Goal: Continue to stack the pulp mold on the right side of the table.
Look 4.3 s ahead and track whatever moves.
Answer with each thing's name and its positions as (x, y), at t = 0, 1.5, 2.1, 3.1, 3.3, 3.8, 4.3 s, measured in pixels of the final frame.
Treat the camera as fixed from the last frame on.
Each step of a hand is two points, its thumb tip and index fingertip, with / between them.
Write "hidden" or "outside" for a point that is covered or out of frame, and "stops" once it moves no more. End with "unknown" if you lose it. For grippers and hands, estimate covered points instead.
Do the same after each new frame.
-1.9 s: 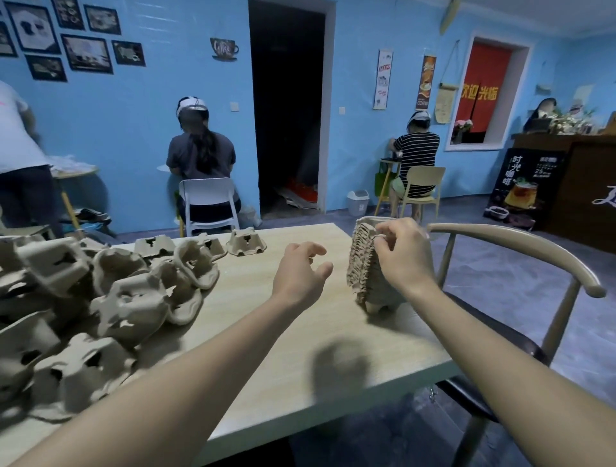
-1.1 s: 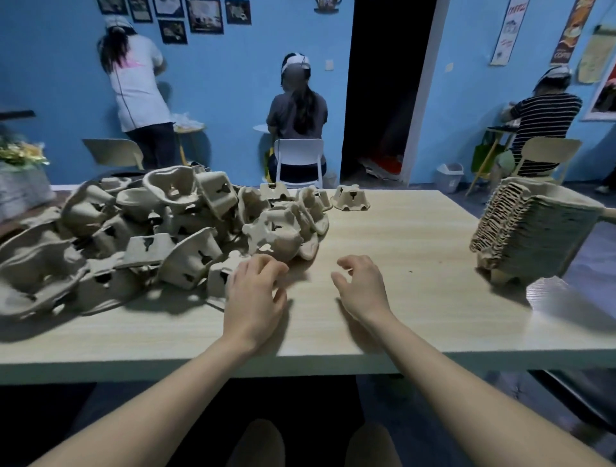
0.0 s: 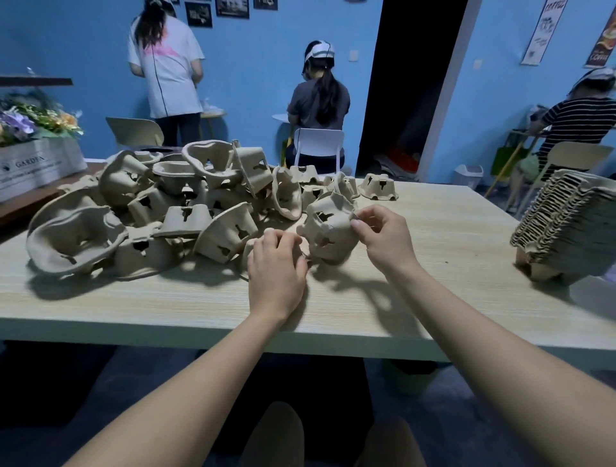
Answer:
gray-brown pulp cup holder: (328, 223) (501, 159) outside outside outside hidden hidden
gray-brown pulp cup holder: (334, 251) (334, 251) (334, 251) (334, 251) (334, 251) (372, 237) (358, 242)
left hand: (301, 253)/(296, 237) (473, 142)/(472, 155) (607, 139)/(594, 139) (563, 188)/(549, 175) (509, 206)/(500, 190) (377, 236)/(372, 219) (353, 240)/(335, 219)
right hand: (353, 222)/(352, 220) (531, 159)/(528, 163) outside outside (603, 183)/(595, 177) (425, 237)/(428, 230) (401, 245)/(403, 238)

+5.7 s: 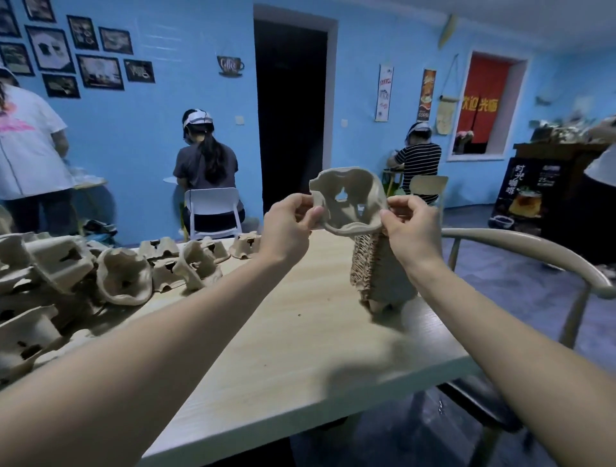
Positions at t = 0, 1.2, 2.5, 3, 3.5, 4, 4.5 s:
gray-brown pulp cup holder: (348, 200) (409, 222) hidden hidden hidden hidden hidden
gray-brown pulp cup holder: (197, 265) (197, 265) (197, 265) (200, 264) (220, 268) (240, 264) (270, 270)
left hand: (319, 205)/(320, 207) (379, 212)/(375, 213) (208, 290)/(194, 280) (200, 271)/(189, 277) (210, 277)/(205, 288) (234, 290)/(230, 291) (251, 246)/(244, 241)
right hand: (384, 206)/(385, 199) (432, 217)/(422, 226) (251, 292)/(256, 280) (245, 295)/(252, 285) (247, 293)/(252, 288) (255, 278)/(261, 278) (290, 251)/(281, 244)

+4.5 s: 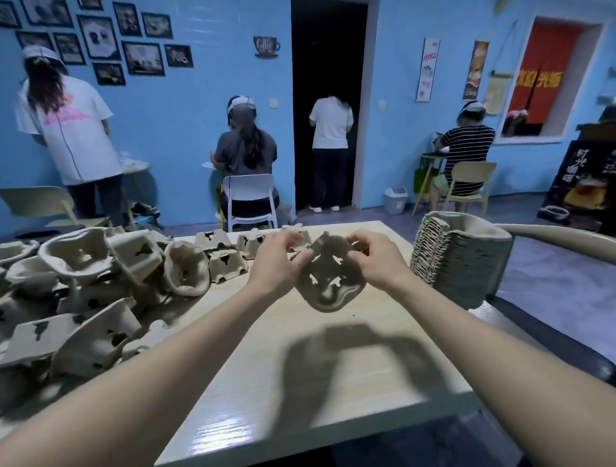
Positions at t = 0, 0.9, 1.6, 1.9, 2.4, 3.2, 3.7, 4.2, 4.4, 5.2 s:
gray-brown pulp cup holder: (329, 272) (447, 189) (471, 215) (471, 220) (449, 214) hidden hidden hidden hidden hidden
gray-brown pulp cup holder: (297, 235) (297, 235) (297, 235) (297, 235) (297, 235) (297, 235) (297, 235) (308, 240) (315, 244) (317, 253)
left hand: (311, 247)/(303, 241) (408, 187)/(413, 192) (449, 213)/(449, 217) (445, 215)/(435, 209) (411, 223)/(402, 217) (293, 271)/(288, 261) (296, 247)/(288, 232) (303, 238)/(294, 228) (309, 239)/(302, 234) (307, 252)/(298, 246)
right hand: (350, 253)/(340, 245) (483, 182)/(487, 182) (517, 212)/(500, 213) (513, 218)/(500, 225) (461, 208)/(456, 200) (315, 263)/(317, 256) (326, 265)/(329, 258) (323, 265)/(328, 259) (323, 259)/(329, 256) (335, 259)/(333, 251)

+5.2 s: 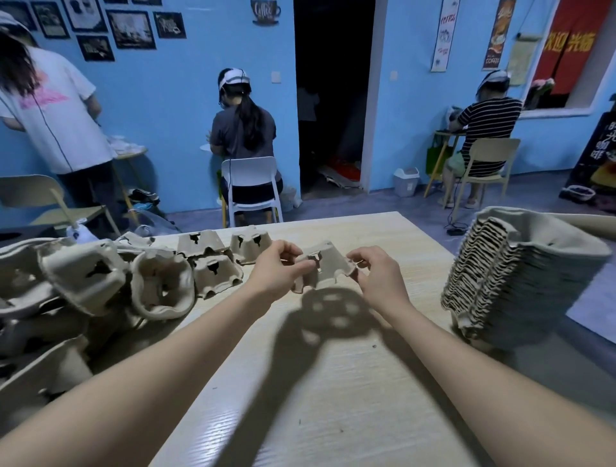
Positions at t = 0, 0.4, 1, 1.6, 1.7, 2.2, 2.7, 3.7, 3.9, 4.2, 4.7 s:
gray-brown pulp cup holder: (325, 264) (327, 263) (378, 203) (539, 184) (558, 189) (547, 217) (540, 227) hidden hidden hidden hidden
gray-brown pulp cup holder: (132, 384) (132, 384) (132, 384) (132, 384) (132, 384) (132, 384) (132, 384) (132, 384) (164, 376) (165, 373) (180, 371)
left hand: (312, 262)/(301, 256) (307, 242)/(302, 246) (340, 193)/(342, 205) (510, 185)/(502, 167) (531, 186)/(511, 164) (527, 213)/(499, 198) (518, 221)/(491, 206) (152, 441)/(159, 406) (87, 460)/(92, 416) (91, 455)/(91, 417) (104, 457)/(102, 419)
right hand: (348, 270)/(346, 259) (367, 251)/(357, 247) (423, 192)/(432, 174) (602, 176)/(590, 179) outside/(603, 184) (610, 215)/(599, 238) (593, 218)/(582, 209) (242, 416)/(253, 383) (188, 433)/(209, 393) (122, 424)/(163, 366) (137, 408)/(180, 355)

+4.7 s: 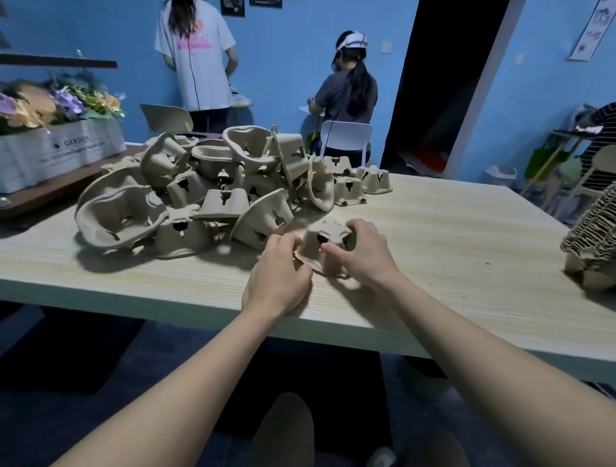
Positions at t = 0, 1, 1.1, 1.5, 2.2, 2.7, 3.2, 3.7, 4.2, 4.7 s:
gray-brown pulp cup holder: (324, 246) (424, 210) (433, 212) (489, 193) outside outside outside outside hidden hidden
left hand: (307, 259)/(302, 241) (401, 211)/(404, 207) (412, 217)/(412, 209) (476, 228)/(472, 212) outside outside outside (545, 188)/(535, 173) (409, 216)/(402, 203) (397, 196)/(391, 181)
right hand: (323, 241)/(345, 223) (450, 201)/(454, 205) (455, 197)/(458, 210) (499, 212)/(518, 216) outside outside outside outside (454, 217)/(457, 207) (430, 215)/(434, 207)

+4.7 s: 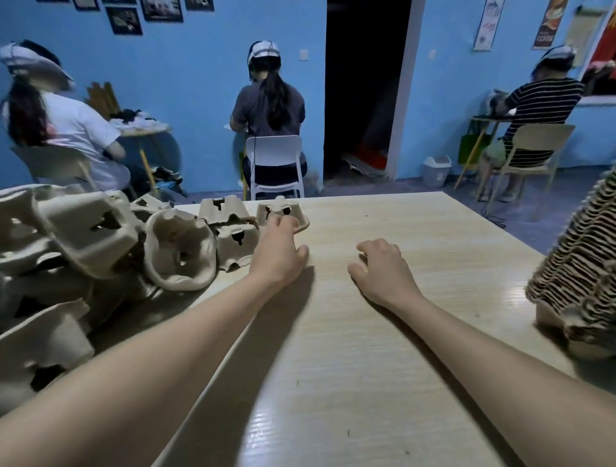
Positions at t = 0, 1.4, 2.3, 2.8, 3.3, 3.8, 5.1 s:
gray-brown pulp cup holder: (284, 213) (340, 245) (434, 202) outside outside outside hidden
left hand: (305, 242)/(296, 220) (334, 242)/(333, 225) (391, 195)/(395, 201) outside outside outside (258, 298)/(253, 275)
right hand: (352, 261)/(358, 245) (358, 265)/(361, 246) (481, 168)/(501, 213) outside outside outside (333, 293)/(338, 275)

